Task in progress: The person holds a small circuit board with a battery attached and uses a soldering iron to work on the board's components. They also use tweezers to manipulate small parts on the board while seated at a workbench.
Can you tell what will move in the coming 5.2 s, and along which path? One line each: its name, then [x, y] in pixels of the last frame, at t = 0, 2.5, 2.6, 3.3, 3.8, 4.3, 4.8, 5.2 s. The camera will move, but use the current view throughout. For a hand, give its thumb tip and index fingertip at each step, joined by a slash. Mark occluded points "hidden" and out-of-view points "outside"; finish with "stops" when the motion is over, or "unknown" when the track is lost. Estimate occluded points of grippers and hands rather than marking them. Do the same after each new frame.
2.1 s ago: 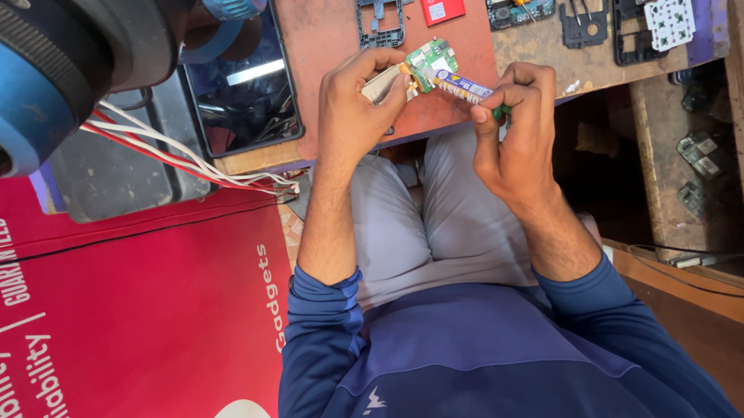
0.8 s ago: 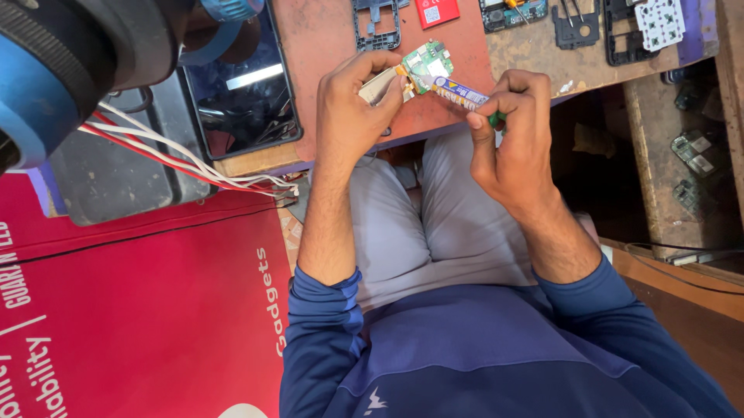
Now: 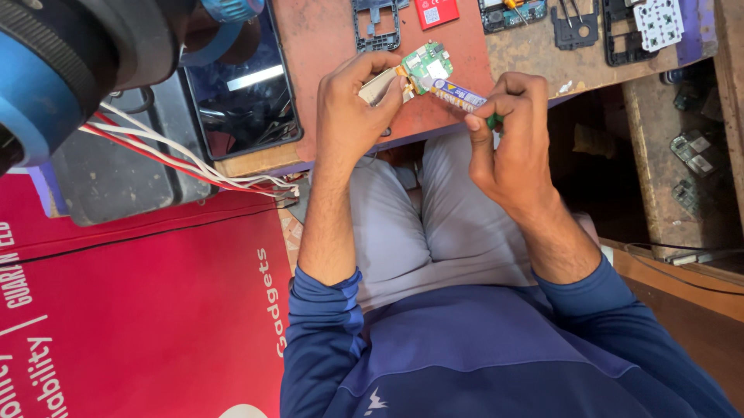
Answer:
flux syringe with green plunger: [463, 98] [589, 29] stops
dark gray soldering iron: hidden hidden hidden outside outside outside outside [691, 157]

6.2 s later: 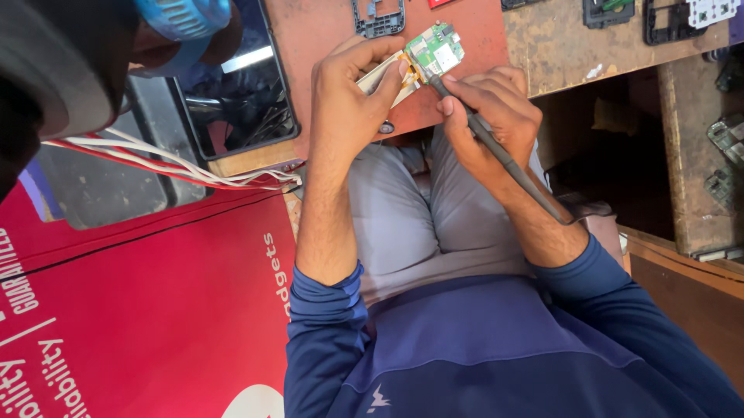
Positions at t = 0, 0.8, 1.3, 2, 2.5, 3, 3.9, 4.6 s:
left hand: [401, 60]/[398, 41] [401, 60]/[402, 35] [403, 63]/[401, 32] [405, 74]/[392, 42] [388, 80]/[385, 47] stops

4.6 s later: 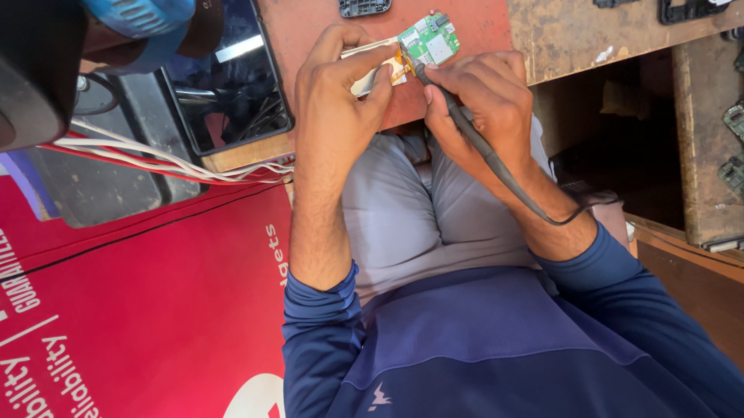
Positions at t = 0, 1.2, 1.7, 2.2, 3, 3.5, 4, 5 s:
green circuit board with attached silver panel: hidden [400, 55] [397, 55] [394, 52] [407, 46] [410, 36] [414, 29] [417, 17]
dark gray soldering iron: [474, 136] [481, 135] [455, 95] [443, 96] [460, 93] [484, 90] [467, 88] [461, 107]
small round phone component: hidden [367, 122] [374, 125] [366, 120] [393, 109] [431, 100] [421, 102] [375, 98]
right hand: [429, 92]/[432, 73] [440, 92]/[441, 71] [416, 73]/[427, 49] [411, 77]/[411, 53] [406, 91]/[436, 54] [443, 76]/[471, 38] [436, 81]/[453, 41] [413, 109]/[443, 68]

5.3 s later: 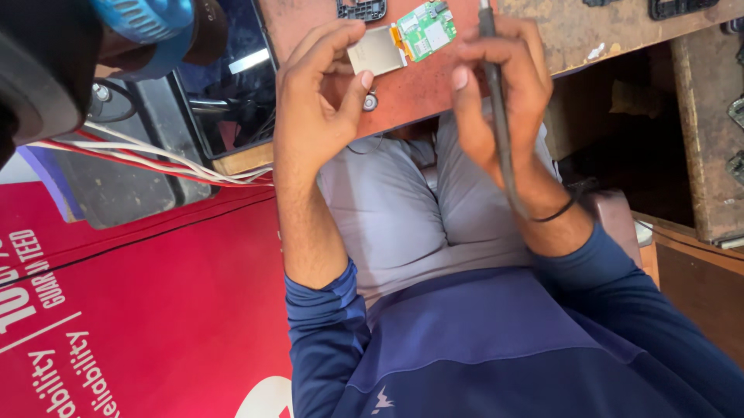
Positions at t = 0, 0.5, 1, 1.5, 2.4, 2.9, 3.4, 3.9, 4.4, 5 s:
dark gray soldering iron: [496, 93] [503, 103] [500, 105] [488, 108] [480, 113] [475, 116] [476, 116] [490, 117] [710, 134] outside
left hand: [366, 71]/[357, 25] [396, 37]/[385, 17] [396, 35]/[387, 19] [395, 40]/[389, 26] [395, 46]/[396, 25] [397, 46]/outside [396, 45]/outside [394, 45]/[389, 6] [386, 51]/[386, 24] [383, 44]/[379, 18]
right hand: [462, 69]/[465, 51] [456, 64]/[457, 44] [455, 69]/[454, 51] [444, 72]/[443, 53] [437, 74]/[439, 57] [433, 79]/[434, 59] [434, 83]/[436, 61] [445, 80]/[449, 59] [701, 73]/[723, 59] outside

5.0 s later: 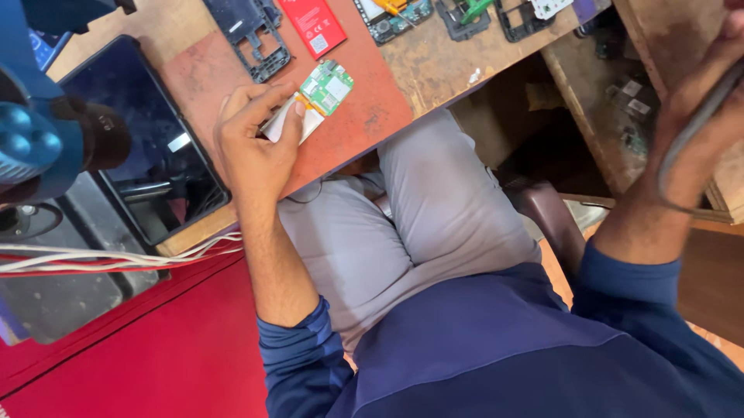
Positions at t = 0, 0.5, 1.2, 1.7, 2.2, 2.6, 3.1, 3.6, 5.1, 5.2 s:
flux syringe with green plunger: [475, 9] [475, 9] [475, 9] [432, 38] [393, 64] [363, 83] [355, 88] [348, 89] [470, 13] [480, 11]
dark gray soldering iron: [709, 104] outside hidden hidden [538, 30] [412, 87] [402, 87] [394, 95] [479, 51] [538, 81]
right hand: [698, 28]/[704, 9] [711, 36]/[723, 19] [694, 74]/[715, 57] unknown

